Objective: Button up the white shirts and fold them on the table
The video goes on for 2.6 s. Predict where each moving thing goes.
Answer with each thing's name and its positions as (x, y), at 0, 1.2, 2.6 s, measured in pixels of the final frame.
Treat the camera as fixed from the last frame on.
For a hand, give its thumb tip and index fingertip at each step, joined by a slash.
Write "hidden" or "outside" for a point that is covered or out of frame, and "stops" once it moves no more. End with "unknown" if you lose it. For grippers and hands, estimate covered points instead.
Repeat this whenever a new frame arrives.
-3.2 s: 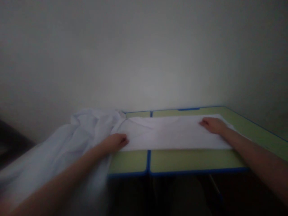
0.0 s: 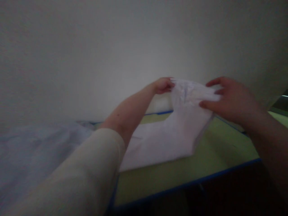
white shirt: (176, 131) (128, 161) (137, 164)
left hand: (167, 86)/(172, 83) (98, 158)/(100, 156) (146, 130)/(147, 123)
right hand: (199, 105)/(207, 88) (154, 178)/(141, 166) (155, 136)/(155, 126)

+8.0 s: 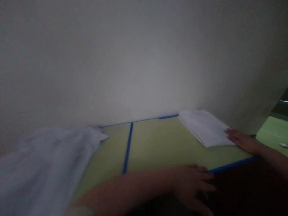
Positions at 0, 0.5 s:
white shirt: (207, 127) (202, 131)
white shirt: (56, 168) outside
left hand: outside/(219, 188) (71, 158)/(74, 150)
right hand: (232, 137)/(228, 131) (173, 136)/(173, 131)

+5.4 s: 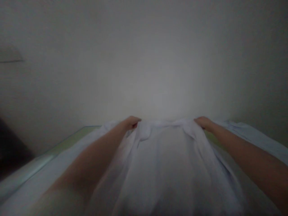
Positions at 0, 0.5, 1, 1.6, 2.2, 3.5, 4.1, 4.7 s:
white shirt: (169, 168) (169, 162) (170, 158) (170, 154) (170, 152) (172, 138) (171, 130) (171, 132)
left hand: (143, 121)/(141, 122) (152, 133)/(150, 133) (153, 133)/(153, 130) (162, 129)/(164, 120) (159, 126)/(159, 122) (161, 111)/(162, 110) (158, 100)/(158, 100) (164, 115)/(163, 114)
right hand: (192, 122)/(195, 125) (186, 131)/(185, 129) (184, 124)/(181, 122) (176, 119)/(174, 121) (177, 119)/(175, 121) (177, 111)/(178, 110) (177, 105)/(179, 105) (176, 99)/(178, 103)

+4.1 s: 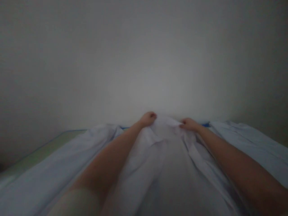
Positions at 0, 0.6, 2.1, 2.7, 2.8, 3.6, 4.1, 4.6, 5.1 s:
white shirt: (171, 165) (171, 168) (167, 153) (167, 150) (167, 150) (167, 149) (167, 149) stops
left hand: (156, 117)/(156, 118) (161, 139)/(160, 138) (162, 119)/(162, 120) (162, 117)/(163, 117) (163, 117)/(164, 117) (162, 117)/(165, 117) (164, 116)/(165, 117) stops
right hand: (180, 127)/(182, 127) (178, 119)/(181, 124) (165, 120)/(164, 119) (165, 117)/(164, 117) stops

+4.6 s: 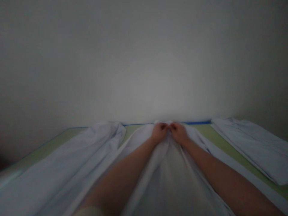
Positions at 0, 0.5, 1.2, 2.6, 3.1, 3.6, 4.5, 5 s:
white shirt: (172, 169) (172, 168) (171, 166) (173, 174) (173, 180) (173, 179) (174, 174) (174, 175)
left hand: (169, 127)/(170, 129) (169, 127)/(169, 128) (168, 126)/(164, 122) (168, 147)/(166, 145) unknown
right hand: (170, 128)/(169, 128) (171, 128)/(170, 129) (172, 128)/(173, 127) (181, 140)/(181, 140) (177, 145)/(177, 145) (172, 144)/(171, 142) (182, 140)/(181, 140) (180, 143)/(183, 144)

